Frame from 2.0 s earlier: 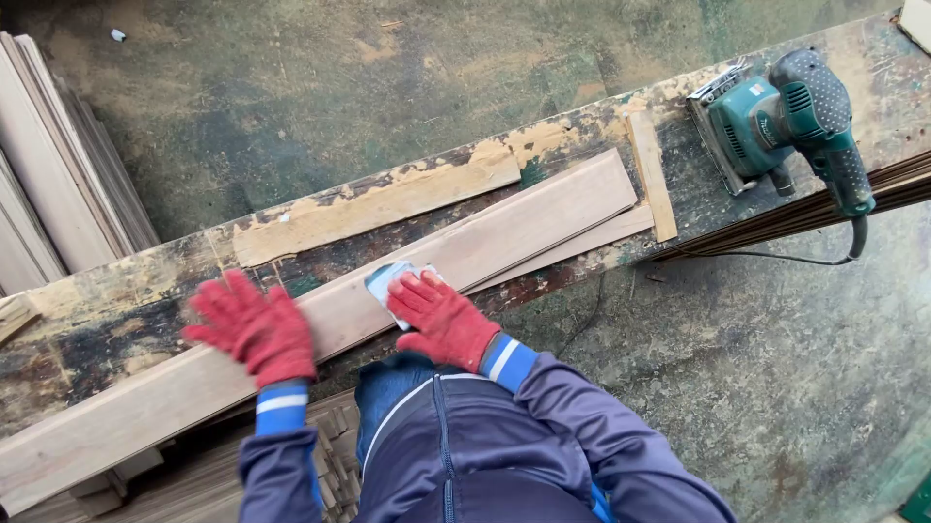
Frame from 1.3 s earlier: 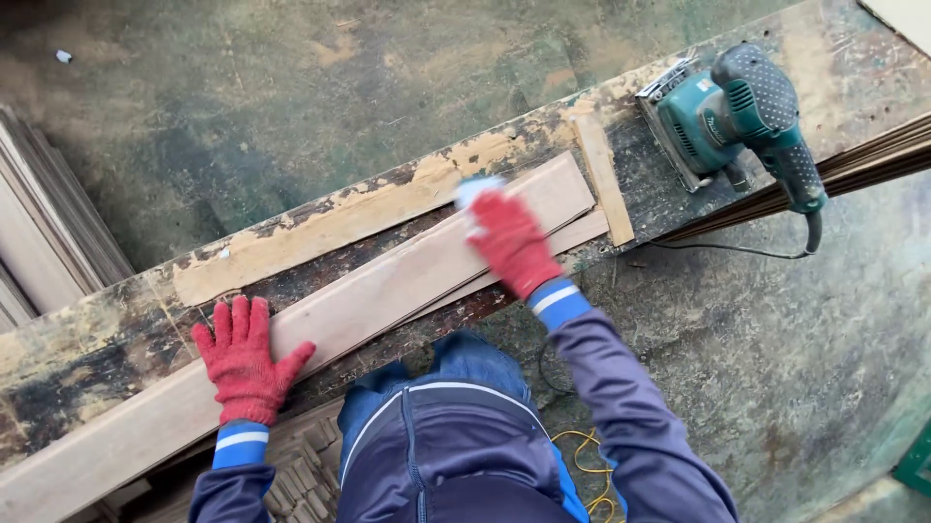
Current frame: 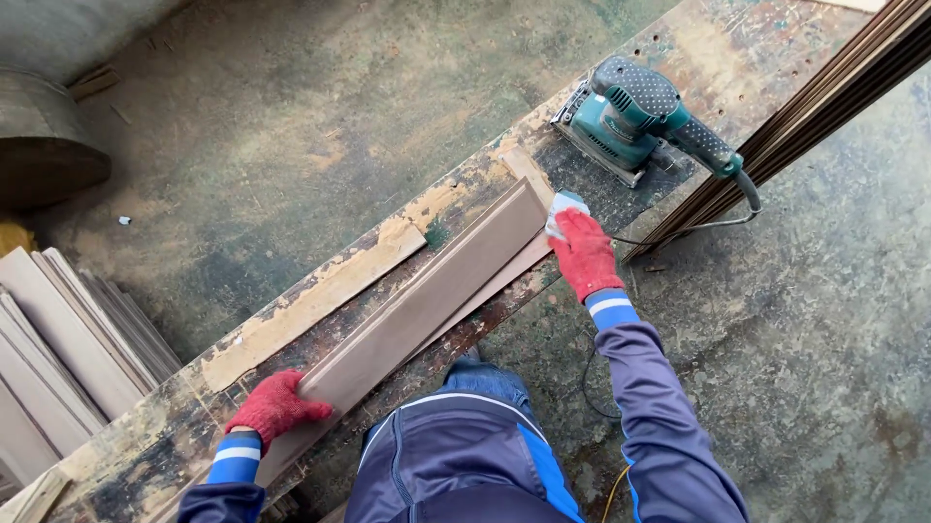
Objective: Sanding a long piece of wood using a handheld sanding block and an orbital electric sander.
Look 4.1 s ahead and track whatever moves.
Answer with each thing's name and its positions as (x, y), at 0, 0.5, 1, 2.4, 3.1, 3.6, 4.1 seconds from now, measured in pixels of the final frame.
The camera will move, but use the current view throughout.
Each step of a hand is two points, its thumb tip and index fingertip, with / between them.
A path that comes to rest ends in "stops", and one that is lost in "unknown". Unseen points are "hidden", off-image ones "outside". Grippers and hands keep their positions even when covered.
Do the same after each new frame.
long pale grooved wooden plank: (346, 370) (267, 380) (162, 393) (311, 419) (269, 459) (227, 511) (250, 475)
pale blue folded sandpaper pad: (564, 212) (603, 207) (614, 201) (335, 427) (290, 475) outside outside
right hand: (553, 242)/(559, 217) (587, 232)/(591, 215) (616, 216)/(620, 203) (348, 431)/(326, 446) (291, 488)/(285, 478) outside outside

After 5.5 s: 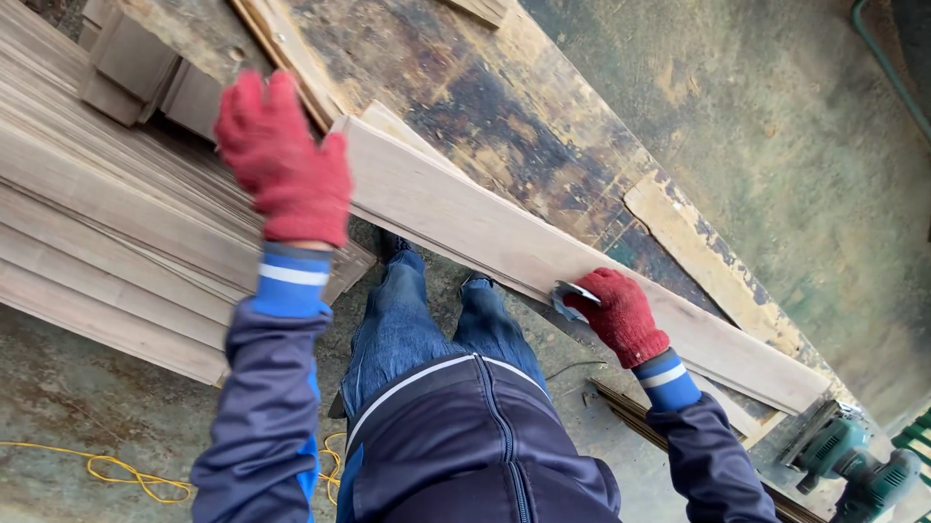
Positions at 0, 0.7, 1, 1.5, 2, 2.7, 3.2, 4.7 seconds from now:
long pale grooved wooden plank: (560, 269) (573, 277) (584, 282) (597, 283) (609, 296) (638, 300) (645, 307) (743, 359)
pale blue folded sandpaper pad: (573, 298) (563, 303) (560, 299) (576, 308) (657, 347) (637, 332) (723, 361) (765, 382)
left hand: (355, 133)/(310, 89) (513, 177)/(484, 116) (513, 180)/(483, 118) (514, 181)/(486, 121) (630, 243)/(653, 197) (658, 252)/(651, 204) (649, 254)/(648, 207) (736, 319)/(757, 290)
right hand: (564, 301)/(569, 291) (555, 303)/(561, 299) (554, 300)/(564, 296) (578, 313)/(585, 304) (643, 347)/(657, 344) (638, 328)/(646, 329) (718, 360)/(727, 360) (769, 382)/(774, 380)

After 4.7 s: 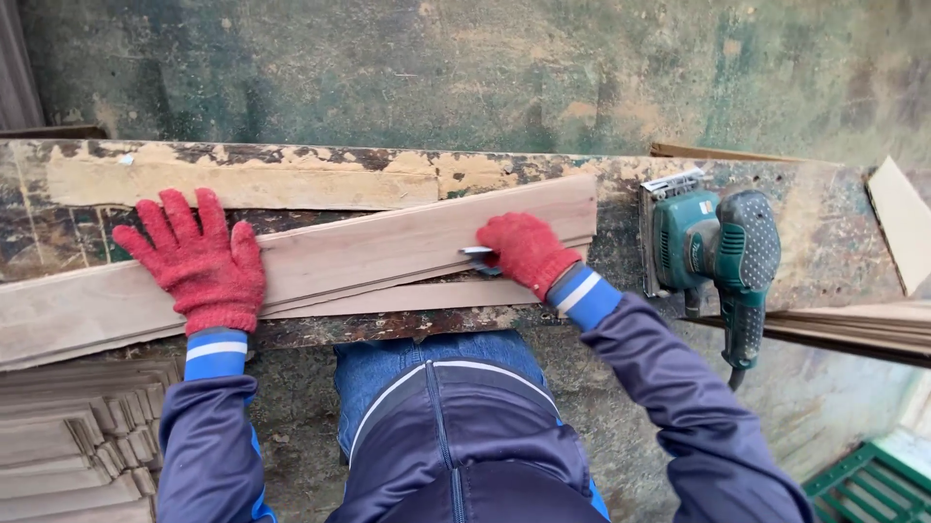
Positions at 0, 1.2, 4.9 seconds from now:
long pale grooved wooden plank: (269, 273) (191, 275) outside
pale blue folded sandpaper pad: (482, 259) (564, 244) hidden
left hand: (248, 229)/(205, 186) (327, 309)/(296, 205) (14, 488)/(40, 469)
right hand: (485, 257)/(497, 248) (556, 249)/(571, 246) unknown

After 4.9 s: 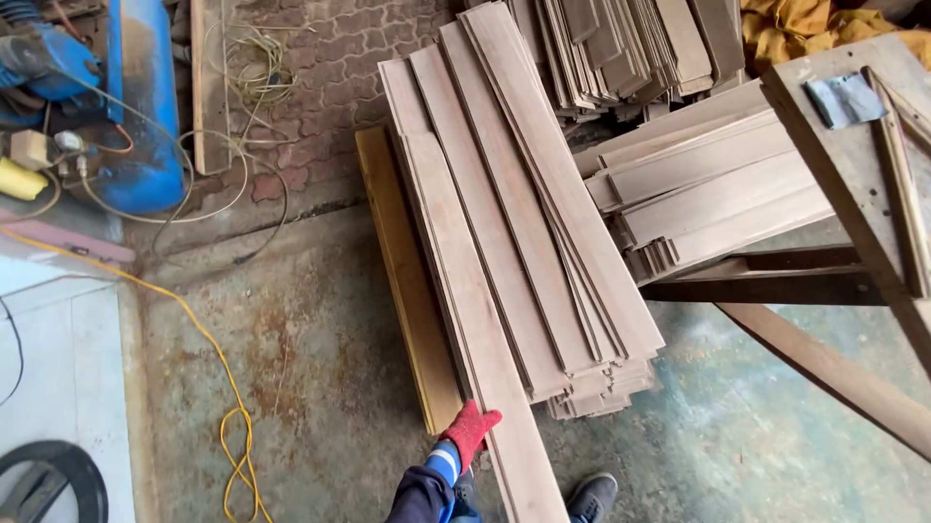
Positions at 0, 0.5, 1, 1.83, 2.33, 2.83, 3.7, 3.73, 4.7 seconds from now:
long pale grooved wooden plank: (483, 349) (488, 252) (519, 259) (522, 211) stops
left hand: (496, 414)/(481, 403) (418, 511)/(417, 503) outside (403, 479)/(400, 462) unknown

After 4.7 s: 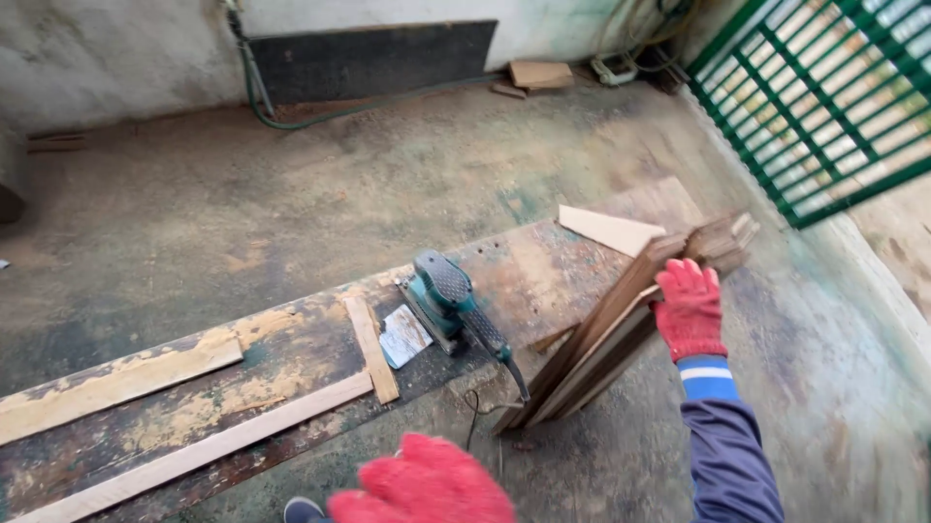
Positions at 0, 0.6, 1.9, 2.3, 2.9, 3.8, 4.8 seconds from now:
long pale pinkish wooden plank: (618, 334) (580, 451) (206, 445) (307, 380) (182, 463) (183, 469) (195, 444)
teal electric orbital sander: (441, 298) (441, 298) (441, 298) (441, 298) (441, 298) (441, 298) (514, 283)
right hand: (658, 299)/(661, 276) (615, 484)/(631, 476) unknown

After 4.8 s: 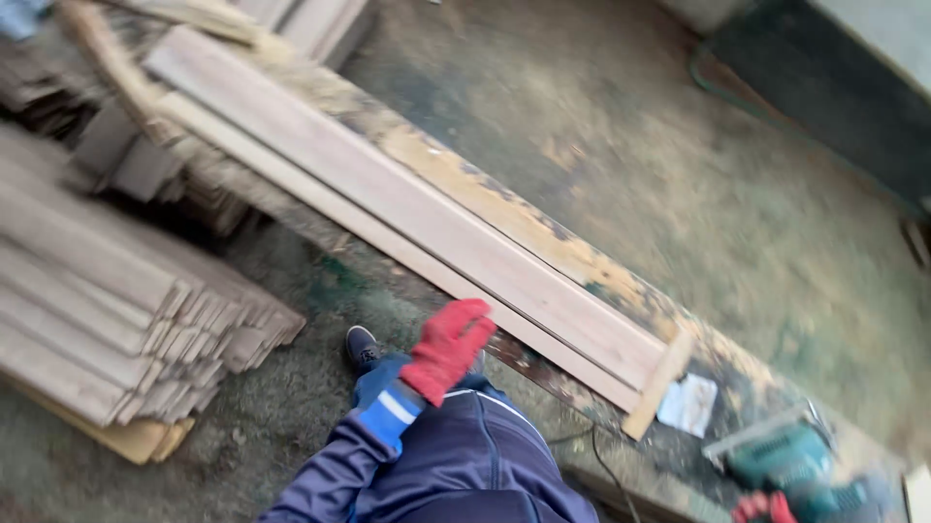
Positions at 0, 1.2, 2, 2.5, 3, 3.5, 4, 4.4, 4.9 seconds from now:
teal electric orbital sander: (793, 468) (404, 224) (366, 189) (279, 143) (227, 101) (248, 123) (330, 168) (423, 218) (426, 227)
left hand: (489, 330)/(486, 311) (423, 246)/(450, 248) (391, 198)/(404, 197) (299, 136)/(319, 141) (238, 94)/(259, 99) (271, 119)/(288, 123) (355, 171)/(369, 174) (437, 230)/(461, 234) (441, 244)/(463, 245)
right hand: (772, 463)/(767, 461) (428, 257)/(428, 241) (368, 207)/(379, 197) (254, 148)/(278, 140) (207, 111)/(229, 108) (231, 126)/(254, 125) (313, 183)/(332, 170) (437, 250)/(450, 230) (446, 261)/(461, 238)

